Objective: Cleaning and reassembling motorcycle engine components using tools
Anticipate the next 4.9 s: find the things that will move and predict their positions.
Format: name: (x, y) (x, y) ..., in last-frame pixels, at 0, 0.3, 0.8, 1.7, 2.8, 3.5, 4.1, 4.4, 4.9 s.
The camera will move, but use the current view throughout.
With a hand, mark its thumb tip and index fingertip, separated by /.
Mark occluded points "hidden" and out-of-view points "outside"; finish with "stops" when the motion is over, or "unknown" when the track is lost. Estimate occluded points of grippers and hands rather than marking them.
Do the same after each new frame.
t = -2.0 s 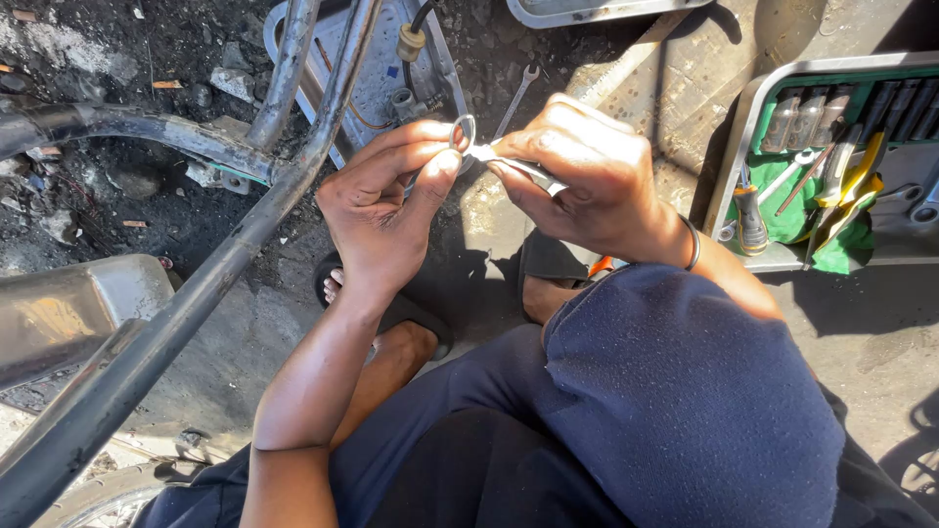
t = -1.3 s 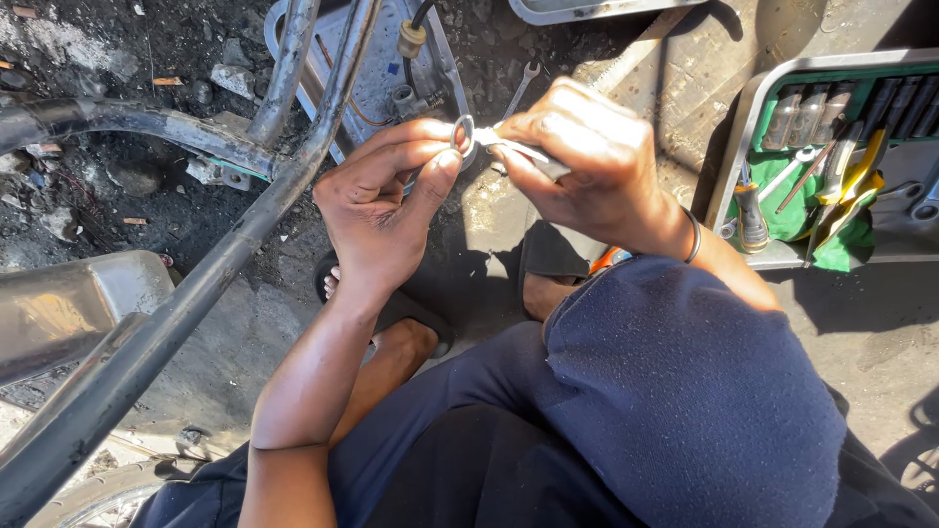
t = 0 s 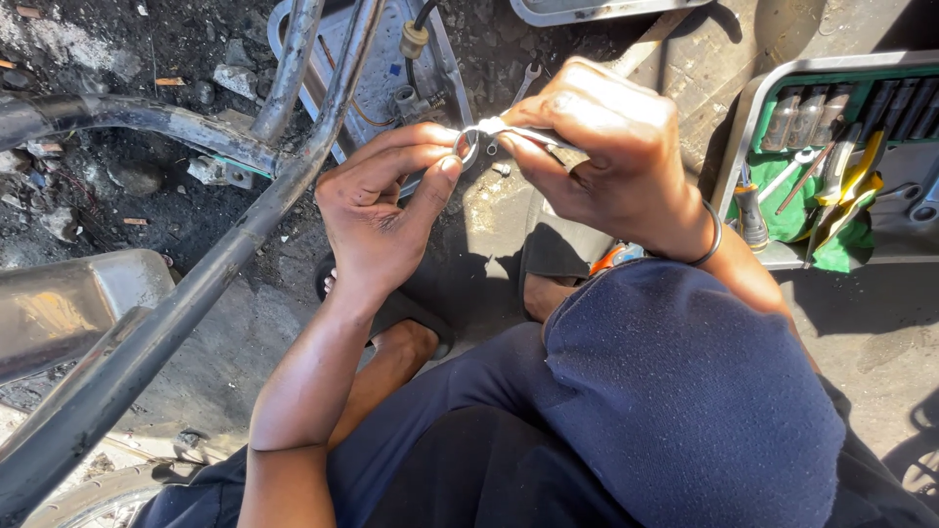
small rubber O-ring: (467, 147) (467, 148) (465, 144) (470, 138) (465, 130) (461, 120) stops
small silver sealant tube: (530, 135) (531, 135) (531, 131) (507, 150) (505, 147) (504, 142) (507, 145) stops
left hand: (451, 156)/(457, 163) (454, 156)/(460, 166) (450, 155)/(456, 162) (458, 155)/(462, 163) (453, 147)/(459, 152) (452, 144)/(456, 142) stops
right hand: (499, 135)/(506, 131) (500, 131)/(510, 126) (502, 131)/(512, 126) (480, 152)/(478, 146) (475, 149)/(472, 138) (477, 147)/(476, 137) (481, 149)/(480, 137) (482, 146)/(481, 134) (482, 146)/(486, 141)

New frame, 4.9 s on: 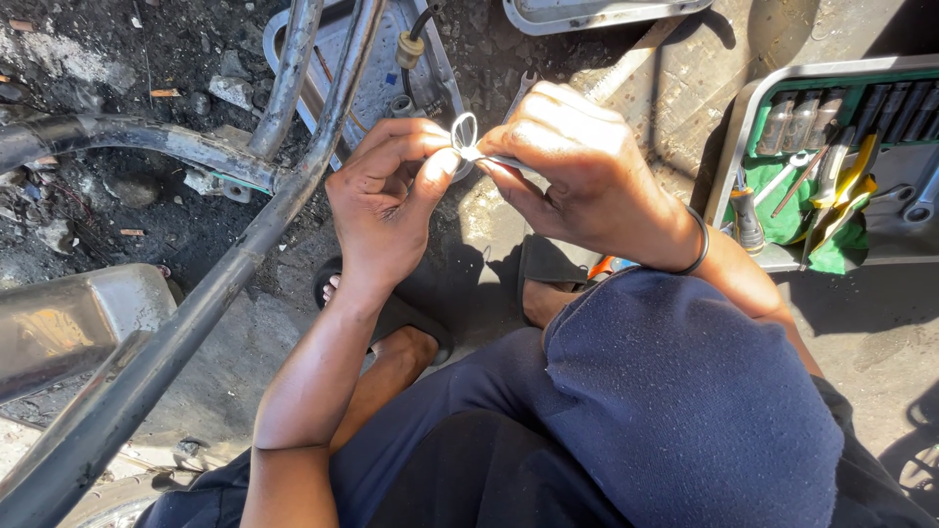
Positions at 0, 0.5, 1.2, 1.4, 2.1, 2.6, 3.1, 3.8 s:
small rubber O-ring: (464, 131) (466, 128) (466, 130) (461, 130) (464, 126) hidden hidden (426, 135)
small silver sealant tube: (508, 163) (509, 161) (506, 168) (507, 169) (632, 94) (699, 54) (631, 94) (634, 105)
left hand: (447, 153)/(451, 156) (450, 152)/(456, 157) (450, 150)/(452, 163) (445, 147)/(447, 156) (447, 143)/(447, 147) (465, 199)/(469, 195) (431, 170)/(427, 162) (425, 163)/(427, 154)
right hand: (480, 163)/(483, 157) (482, 160)/(479, 151) (488, 161)/(479, 157) (489, 163)/(482, 157) (839, 195)/(810, 180) (690, 65)/(698, 44) (608, 99)/(615, 86) (606, 109)/(613, 99)

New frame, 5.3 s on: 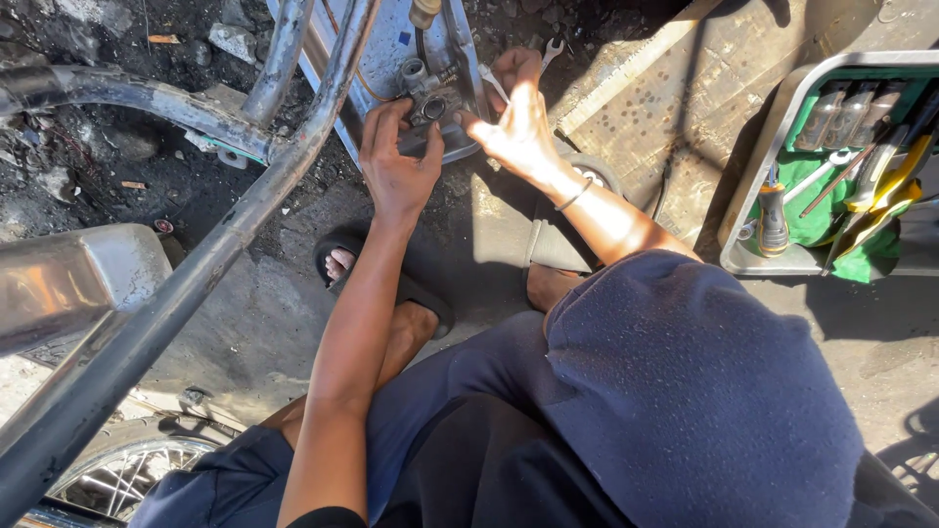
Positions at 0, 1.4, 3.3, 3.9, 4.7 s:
small silver sealant tube: (494, 85) (482, 65) hidden (605, 131) (596, 141)
metal carburetor with fuel filter: (431, 104) (425, 97) (418, 126) (493, 293) (498, 295)
left hand: (433, 126)/(412, 102) (425, 117)/(414, 105) (466, 142)/(430, 69) (543, 226)/(499, 109) (540, 227)/(506, 107)
right hand: (461, 114)/(495, 74) (444, 97)/(487, 57) unknown

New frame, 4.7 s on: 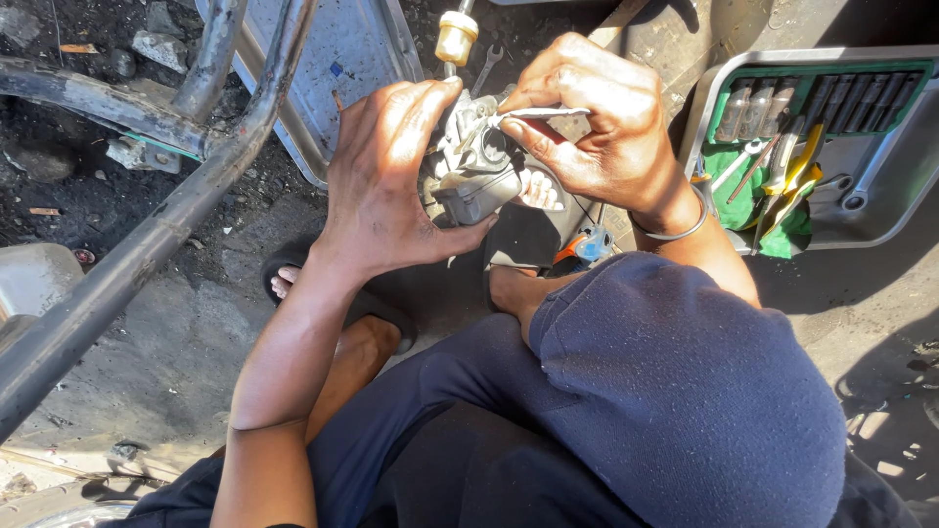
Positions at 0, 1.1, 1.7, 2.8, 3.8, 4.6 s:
small silver sealant tube: (544, 113) (549, 125) (550, 128) (531, 153) (535, 173) (529, 167)
left hand: (497, 210)/(455, 89) (490, 205)/(444, 82) (488, 205)/(438, 78) (485, 207)/(442, 80) (486, 218)/(450, 90) (487, 226)/(458, 99)
right hand: (499, 117)/(507, 111) (505, 127)/(515, 121) (503, 132)/(510, 125) (489, 158)/(496, 149) (499, 176)/(494, 162) (491, 165)/(488, 151)

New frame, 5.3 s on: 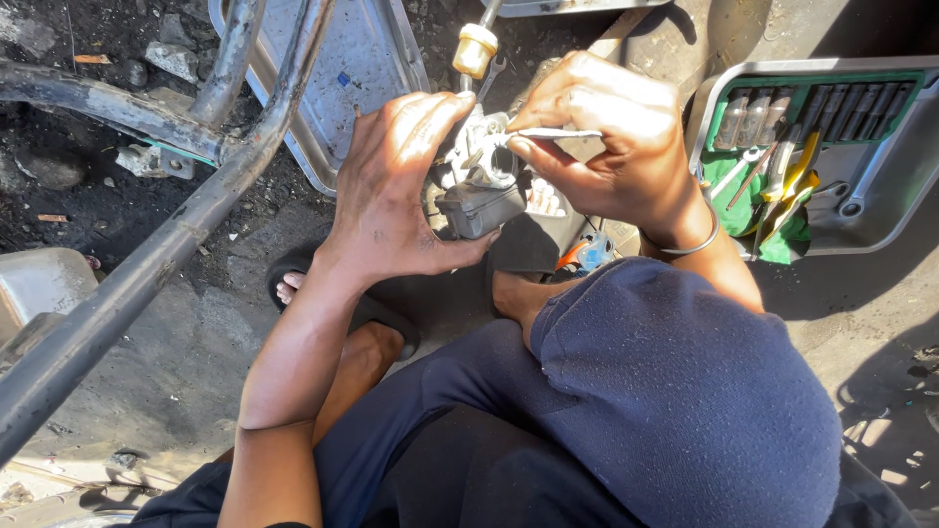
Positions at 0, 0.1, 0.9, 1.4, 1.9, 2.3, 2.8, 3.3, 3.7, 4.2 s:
small silver sealant tube: (555, 133) (548, 136) (558, 150) (555, 174) (551, 180) (563, 154) (563, 139) (567, 136) (567, 164) (552, 180)
left hand: (494, 230)/(467, 105) (495, 227)/(465, 104) (485, 226)/(455, 96) stops
right hand: (504, 133)/(514, 127) (502, 137)/(513, 129) (515, 149)/(524, 146) (512, 174)/(515, 166) (511, 176)/(512, 165) (518, 153)/(526, 148) (516, 133)/(523, 124) (517, 129)/(521, 119) (521, 157)/(529, 155) (508, 177)/(511, 166)

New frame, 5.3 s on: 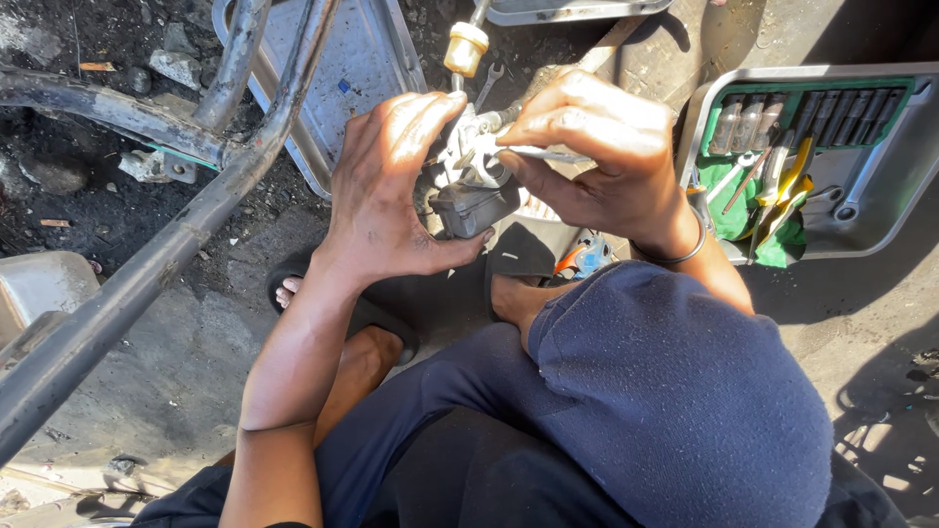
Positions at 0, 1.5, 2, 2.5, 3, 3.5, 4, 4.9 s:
small silver sealant tube: (546, 153) (558, 149) (555, 162) (596, 180) (634, 142) (673, 104) outside hidden
metal carburetor with fuel filter: (474, 172) (477, 162) (477, 163) (471, 145) (387, 103) (376, 104) (377, 107) (318, 90)
left hand: (486, 232)/(459, 106) (492, 219)/(455, 101) (490, 223)/(455, 103) (487, 204)/(444, 88) (404, 140)/(359, 68) (402, 139)/(348, 86) (406, 143)/(333, 81) (391, 171)/(366, 131)
right hand: (497, 153)/(501, 144) (517, 139)/(524, 143) (512, 150)/(518, 153) (589, 203)/(576, 192) unknown

